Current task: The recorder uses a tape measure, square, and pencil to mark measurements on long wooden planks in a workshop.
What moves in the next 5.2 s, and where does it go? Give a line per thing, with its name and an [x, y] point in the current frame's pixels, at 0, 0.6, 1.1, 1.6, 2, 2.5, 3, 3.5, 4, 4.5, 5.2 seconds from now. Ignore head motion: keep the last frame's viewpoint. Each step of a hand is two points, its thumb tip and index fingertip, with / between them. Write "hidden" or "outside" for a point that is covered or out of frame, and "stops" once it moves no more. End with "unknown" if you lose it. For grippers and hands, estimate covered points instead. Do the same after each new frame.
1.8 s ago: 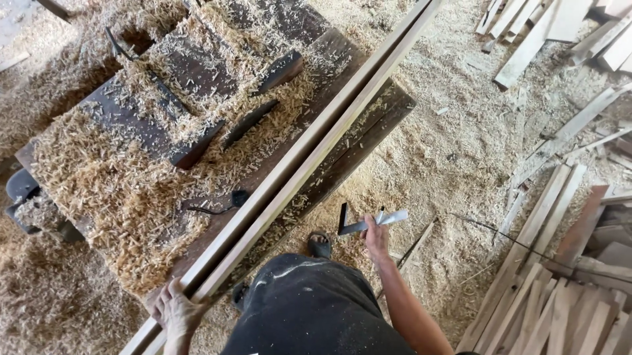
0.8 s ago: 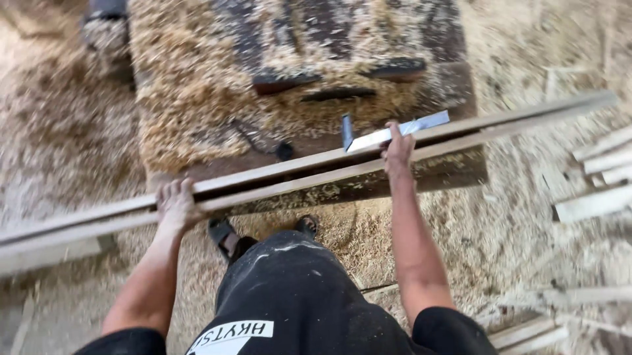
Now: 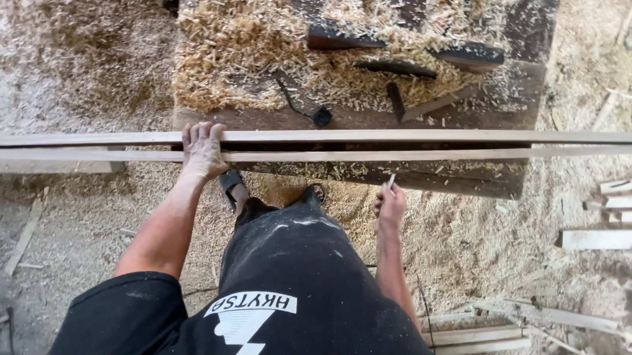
long pale wooden plank: [286, 136] [281, 137] [295, 151] [301, 153] [303, 162] [323, 155] [324, 148] [332, 146] [330, 147] stops
long pale wooden plank: [286, 157] [281, 158] [295, 170] [302, 172] [306, 183] [315, 176] [321, 167] [327, 167] stops
white pencil with black end: [391, 181] [418, 179] [384, 169] [374, 173] [351, 183] [327, 179] [345, 205] [343, 206] [340, 208] [344, 209] [346, 205]
left hand: [220, 161]/[222, 128] [213, 161]/[217, 128] [236, 158]/[236, 148] [243, 173]/[252, 146] [271, 184]/[260, 152] [270, 157]/[253, 144] [270, 148]/[255, 131] [275, 147]/[261, 131] [275, 147]/[260, 130] [273, 148]/[261, 132] [273, 153]/[263, 140]
right hand: [388, 181]/[392, 178] [414, 180]/[414, 181] [376, 178]/[377, 174] [366, 177]/[365, 180] [346, 188]/[349, 192] [319, 179]/[328, 192] [338, 203]/[341, 219] [335, 203]/[336, 218] [333, 205]/[333, 220] [336, 206]/[338, 222] [339, 202]/[345, 219]

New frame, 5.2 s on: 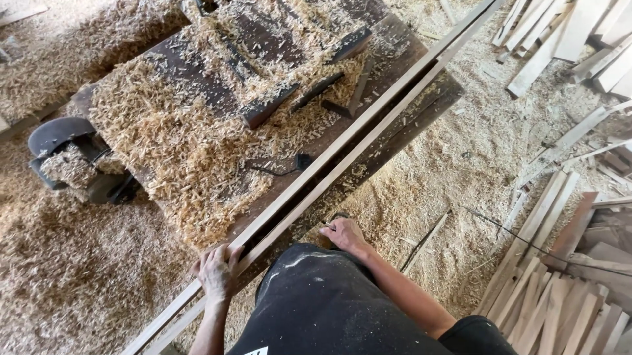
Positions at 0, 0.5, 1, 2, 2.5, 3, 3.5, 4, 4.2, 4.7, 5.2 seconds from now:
long pale wooden plank: [276, 205] [274, 213] [255, 213] [258, 187] [262, 191] [250, 195] [263, 184] [232, 229] [232, 229] [224, 217] [208, 219]
long pale wooden plank: [288, 220] [287, 227] [267, 231] [268, 204] [273, 209] [261, 210] [274, 200] [245, 243] [245, 243] [238, 232] [219, 236]
metal try square with dark handle: [357, 96] [357, 96] [357, 96] [357, 96] [357, 96] [357, 96] [357, 96] [357, 96] [321, 112] [303, 62] [237, 228]
white pencil with black end: [328, 226] [335, 214] [487, 115] [471, 85] [477, 79] [467, 74] hidden hidden hidden [312, 122] [260, 250]
left hand: [240, 248]/[228, 246] [237, 253]/[224, 252] [243, 254]/[211, 222] [253, 207]/[222, 182] [244, 216]/[216, 192] [255, 202]/[229, 185] [269, 177]/[246, 158] [252, 281]/[216, 275] [211, 303]/[180, 298] [200, 262]/[158, 234] [183, 270]/[153, 235]
right hand: [321, 229]/[337, 234] [326, 216]/[340, 226] [477, 106]/[470, 106] [466, 82]/[462, 86] [473, 75]/[467, 75] [467, 74]/[461, 75] [299, 104]/[307, 108] [270, 143]/[279, 137] [266, 147]/[272, 134] [275, 114]/[283, 115] [240, 258]/[241, 263]

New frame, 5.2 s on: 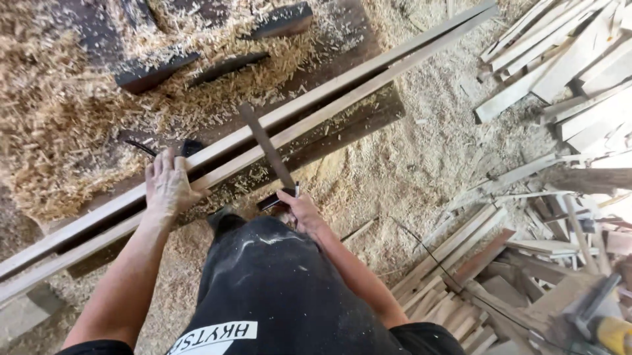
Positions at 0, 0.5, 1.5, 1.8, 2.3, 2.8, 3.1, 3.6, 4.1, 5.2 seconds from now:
long pale wooden plank: [217, 149] [250, 160] [250, 173] [253, 166] [252, 169] [245, 174] [243, 163] [225, 166] [236, 170] [236, 170]
long pale wooden plank: [227, 170] [257, 167] [255, 181] [258, 174] [258, 178] [255, 189] [256, 178] [238, 184] [249, 191] [249, 191]
metal try square with dark handle: [275, 163] [287, 140] [244, 143] [319, 107] [282, 118] stops
black tape measure with yellow blade: [192, 148] [192, 148] [192, 148] [192, 148] [192, 148] [241, 118] [321, 175] [302, 225] [273, 228] [184, 313]
white pencil with black end: [297, 190] [297, 171] [285, 164] [331, 140] [334, 149] [337, 157] [338, 162] [314, 198] hidden hidden
left hand: [207, 196]/[179, 151] [236, 173]/[226, 162] [240, 181]/[229, 165] [240, 178]/[227, 171] [244, 188]/[232, 171] [239, 200]/[224, 179] [235, 203]/[219, 182] [242, 206]/[210, 164] [257, 206]/[270, 199] [182, 276]/[180, 273]
right hand: [276, 194]/[275, 200] [276, 173]/[280, 176] [262, 175]/[268, 179] [310, 130]/[308, 133] [238, 122]/[239, 123] [236, 131]/[255, 111] [314, 165]/[313, 164] [292, 208]/[294, 207] [280, 230]/[271, 207] [430, 150]/[419, 148]

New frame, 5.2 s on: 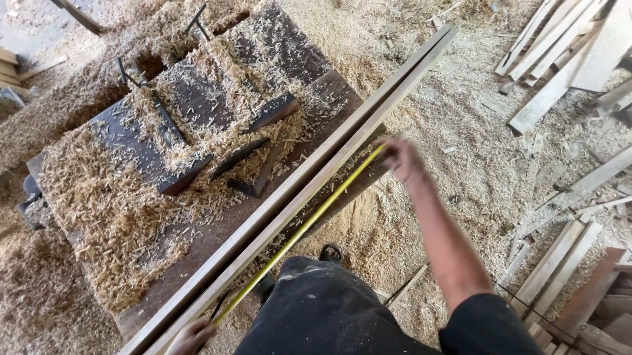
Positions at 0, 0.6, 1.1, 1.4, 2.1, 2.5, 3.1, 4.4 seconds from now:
black tape measure with yellow blade: [200, 333] [223, 279] [208, 291] [210, 290] [206, 288] [205, 287] [207, 301] [214, 298]
white pencil with black end: hidden [336, 155] [348, 138] [348, 137] [346, 137] [352, 128] [330, 109] [257, 235]
left hand: [219, 320]/[219, 319] [237, 268]/[238, 272] [223, 281]/[218, 283] [224, 280]/[220, 283] [221, 278]/[217, 281] [221, 280]/[214, 285] [221, 286]/[213, 300] [222, 288]/[211, 298]
right hand: [390, 139]/[381, 141] [328, 154]/[328, 162] [338, 141]/[342, 149] [337, 141]/[343, 147] [335, 142]/[340, 144] [339, 134]/[348, 137] [319, 120]/[324, 123] [245, 245]/[245, 246]

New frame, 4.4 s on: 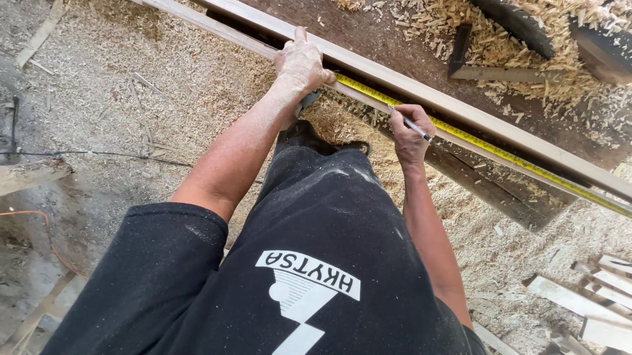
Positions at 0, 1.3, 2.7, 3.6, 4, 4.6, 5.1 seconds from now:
long pale wooden plank: [385, 77] [385, 77] [385, 77] [385, 77] [385, 77] [385, 77] [428, 105]
long pale wooden plank: [375, 103] [375, 103] [375, 103] [375, 103] [375, 103] [375, 103] [418, 128]
metal try square with dark handle: [494, 74] [494, 74] [494, 74] [494, 74] [521, 171] [509, 166] [465, 137]
black tape measure with yellow blade: [316, 71] [328, 85] [333, 85] [365, 34] [365, 47] [502, 72] [502, 72]
white pencil with black end: [415, 127] [449, 157] [536, 206] [500, 122] [505, 128] [498, 229] [455, 189]
left hand: [335, 86]/[314, 66] [346, 104]/[330, 93] [340, 92]/[329, 94] [381, 52]/[381, 38] [388, 94]/[400, 54] [520, 154]/[527, 151] [482, 144]/[470, 146]
right hand: [397, 109]/[396, 110] [438, 142]/[417, 149] [520, 179]/[508, 172] [486, 134]/[486, 131] [488, 139]/[496, 141] [493, 219]/[486, 212] [448, 179]/[434, 173]

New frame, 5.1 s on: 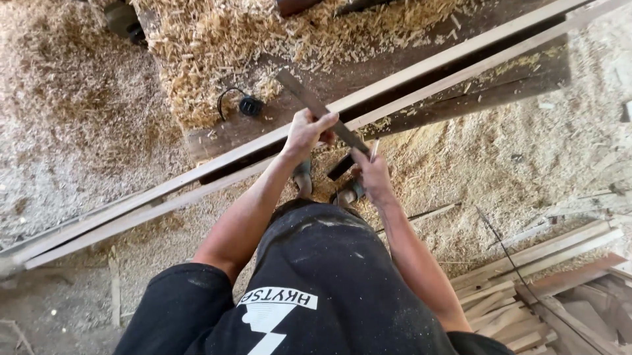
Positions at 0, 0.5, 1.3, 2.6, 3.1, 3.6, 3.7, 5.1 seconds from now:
long pale wooden plank: [331, 108] [323, 112] [329, 114] [329, 115] [330, 115] [330, 114] [331, 115] [329, 129]
long pale wooden plank: [339, 129] [330, 137] [336, 136] [338, 129] [340, 127] [341, 126] [342, 127] [343, 145]
metal try square with dark handle: [331, 120] [332, 108] [331, 100] [329, 86] [331, 83] [331, 82] [330, 83] [330, 106]
white pencil with black end: [374, 150] [365, 135] [366, 132] [362, 114] [375, 126] [365, 104] [366, 111] [342, 150]
left hand: [334, 117]/[333, 124] [338, 165]/[319, 96] [328, 149]/[328, 93] [320, 139]/[330, 97] [322, 138]/[328, 93] [327, 141]/[330, 95] [326, 142]/[330, 95] [313, 134]/[319, 122]
right hand: [357, 152]/[351, 156] [343, 138]/[340, 141] [343, 134]/[343, 138] [351, 106]/[348, 101] [362, 119]/[358, 120] [351, 99]/[350, 94] [352, 104]/[350, 102] [333, 156]/[329, 168]

